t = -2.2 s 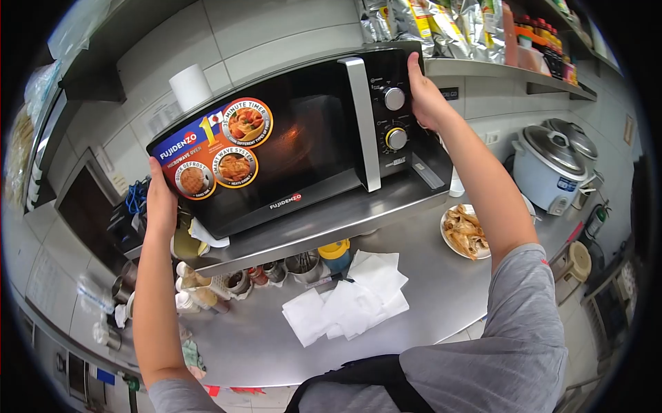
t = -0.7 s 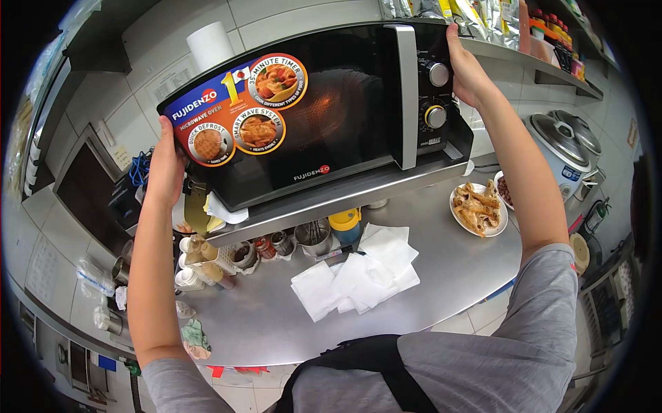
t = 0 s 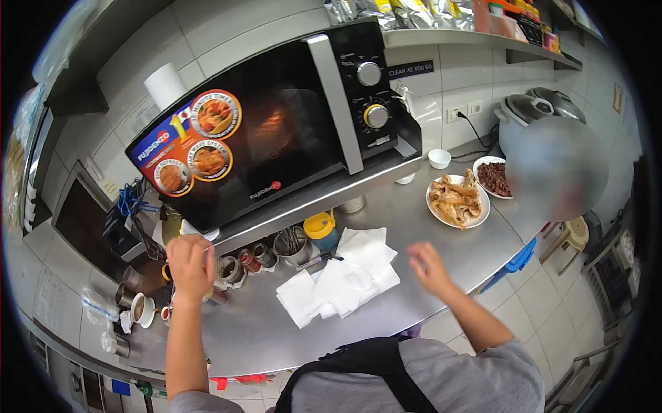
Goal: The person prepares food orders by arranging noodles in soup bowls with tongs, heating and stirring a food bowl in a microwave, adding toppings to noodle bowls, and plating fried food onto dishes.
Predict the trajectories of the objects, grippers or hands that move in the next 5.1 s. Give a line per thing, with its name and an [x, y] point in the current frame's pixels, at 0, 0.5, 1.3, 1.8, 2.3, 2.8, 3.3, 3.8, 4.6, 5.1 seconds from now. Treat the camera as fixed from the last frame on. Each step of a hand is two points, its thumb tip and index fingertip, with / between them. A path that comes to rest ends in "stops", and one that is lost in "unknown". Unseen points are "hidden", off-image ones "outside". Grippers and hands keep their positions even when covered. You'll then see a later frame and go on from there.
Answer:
black microwave door: [248, 132] [248, 132] [248, 132] [248, 132] [248, 132] [248, 132] [248, 132] [248, 132] [228, 178] [142, 293]
left hand: [209, 252]/[206, 239] [226, 252]/[212, 233] [213, 266]/[206, 255] [334, 338]/[333, 329] [307, 379]/[304, 372] outside/[260, 408] outside outside [253, 394]/[244, 382] outside/[173, 384]
right hand: [412, 262]/[410, 252] [424, 302]/[423, 299] [421, 298]/[421, 296] [356, 85]/[368, 58] [384, 272]/[383, 251] [307, 373]/[305, 371] [388, 135]/[397, 125] [360, 114]/[383, 107] [411, 245]/[418, 199] [420, 312]/[421, 294]

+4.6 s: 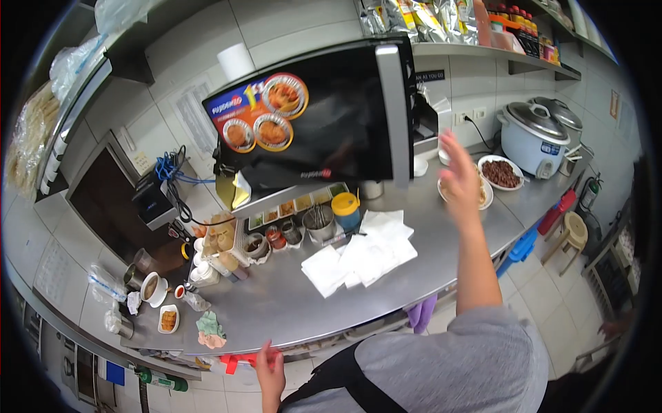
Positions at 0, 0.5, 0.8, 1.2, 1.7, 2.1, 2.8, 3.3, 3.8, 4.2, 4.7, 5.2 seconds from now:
black microwave door: [310, 122] [200, 221] [182, 220] [181, 224] [180, 231] stops
clear plastic food cover: hidden [314, 109] [314, 109] [314, 109] [294, 111] [299, 111] [352, 30] [313, 38] stops
left hand: [279, 356]/[271, 343] [255, 335]/[219, 311] [214, 338]/[193, 323] [206, 338]/[181, 328] [234, 360]/[190, 362] unknown
right hand: [440, 164]/[440, 143] [436, 280]/[437, 265] [439, 290]/[435, 271] [381, 163]/[381, 156] [320, 122]/[309, 104] [337, 137]/[319, 110] [394, 37]/[383, 45] [319, 116]/[316, 100] [318, 116]/[311, 104] [317, 112]/[310, 105] [317, 116]/[310, 109] [321, 117]/[315, 107]

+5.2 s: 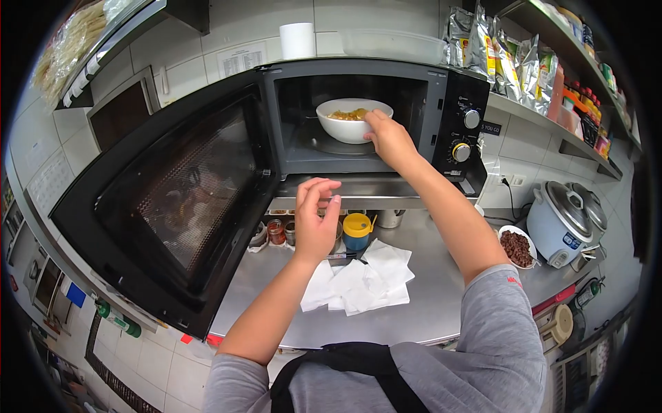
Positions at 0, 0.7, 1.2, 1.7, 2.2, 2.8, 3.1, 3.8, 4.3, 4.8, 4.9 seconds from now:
white bowl of mixed vegetables: [354, 120] [350, 213] [349, 283] [351, 291] [321, 322] [307, 320] stops
left hand: [338, 199]/[337, 186] [277, 220]/[318, 210] [296, 292]/[321, 285] [301, 302]/[324, 296] [292, 323]/[306, 323] [282, 321]/[283, 323] [282, 319]/[282, 320] stops
right hand: [369, 134]/[367, 121] [405, 247]/[391, 239] [399, 313]/[390, 309] [397, 321]/[391, 318] [360, 341]/[350, 340] [326, 283]/[324, 278] [313, 216]/[320, 210] [328, 219]/[333, 214] [330, 214]/[334, 202] [327, 207]/[328, 199] [327, 208]/[328, 200]

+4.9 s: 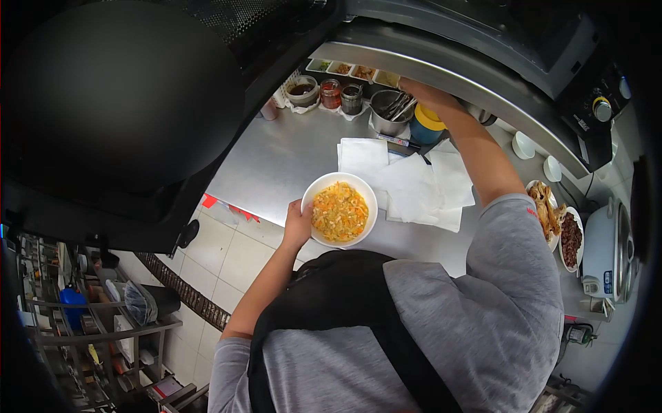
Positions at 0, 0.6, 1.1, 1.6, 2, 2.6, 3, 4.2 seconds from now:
metal tongs: [402, 104] [417, 124] [385, 171] [379, 188] [360, 205] [349, 216] [354, 213] [385, 215]
right hand: [403, 80]/[406, 72] [423, 134]/[426, 126] [421, 178]/[424, 168] [411, 209]/[415, 195] [374, 217]/[376, 210] [357, 222]/[362, 220] [360, 218]/[365, 216] [403, 232]/[404, 221]

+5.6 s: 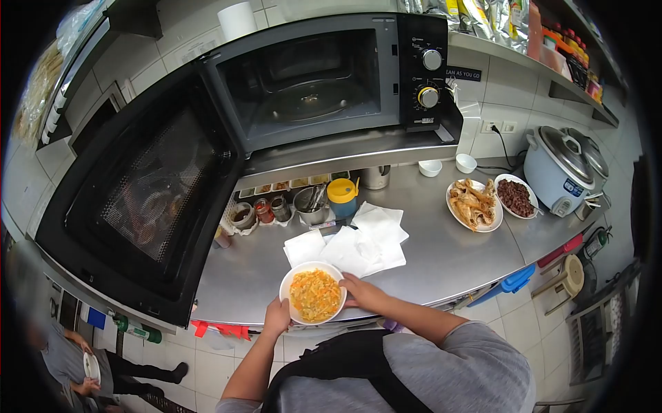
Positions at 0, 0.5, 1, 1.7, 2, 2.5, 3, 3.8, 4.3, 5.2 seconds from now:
black microwave door: [147, 191] [147, 191] [147, 191] [170, 198] [306, 97] [203, 186] [147, 210] [147, 205] [145, 204] [162, 206]
white bowl of mixed vegetables: [313, 293] [342, 213] [307, 89] stops
left hand: [285, 298]/[290, 302] [276, 227]/[294, 226] [202, 305]/[214, 292] [155, 334]/[197, 347] [417, 208]/[414, 204] [194, 330]/[249, 319] [132, 311]/[137, 285] [131, 306]/[145, 293] [132, 302]/[152, 298] [146, 329]/[186, 342]
right hand: [343, 306]/[339, 284] [382, 250]/[395, 214] [320, 111]/[338, 80] [427, 112]/[429, 112] [432, 115]/[441, 104] [432, 122]/[441, 110] [443, 107]/[444, 110] [444, 109]/[444, 113] [443, 109]/[443, 113] [390, 72]/[374, 58]

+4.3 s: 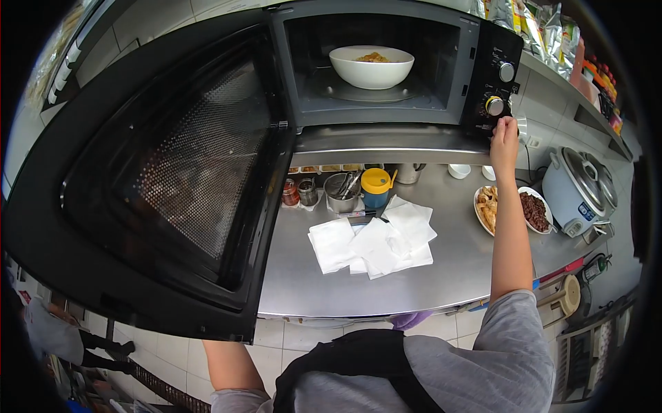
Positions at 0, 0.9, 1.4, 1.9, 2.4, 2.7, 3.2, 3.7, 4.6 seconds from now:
black microwave door: [163, 173] [191, 178] [233, 172] [383, 67] [373, 65] stops
left hand: [145, 296]/[172, 293] [175, 343]/[226, 356] [259, 356]/[298, 351] [489, 162]/[489, 152] [485, 158]/[480, 143] [415, 264]/[420, 247] [293, 311]/[281, 297] [293, 311]/[281, 296] unknown
right hand: [501, 119]/[498, 122] [468, 73]/[453, 55] [425, 266]/[422, 270] [412, 297]/[410, 288] [453, 241]/[449, 231] [495, 111]/[519, 97] [489, 65]/[519, 52] [490, 94]/[534, 77] [488, 97]/[522, 96]

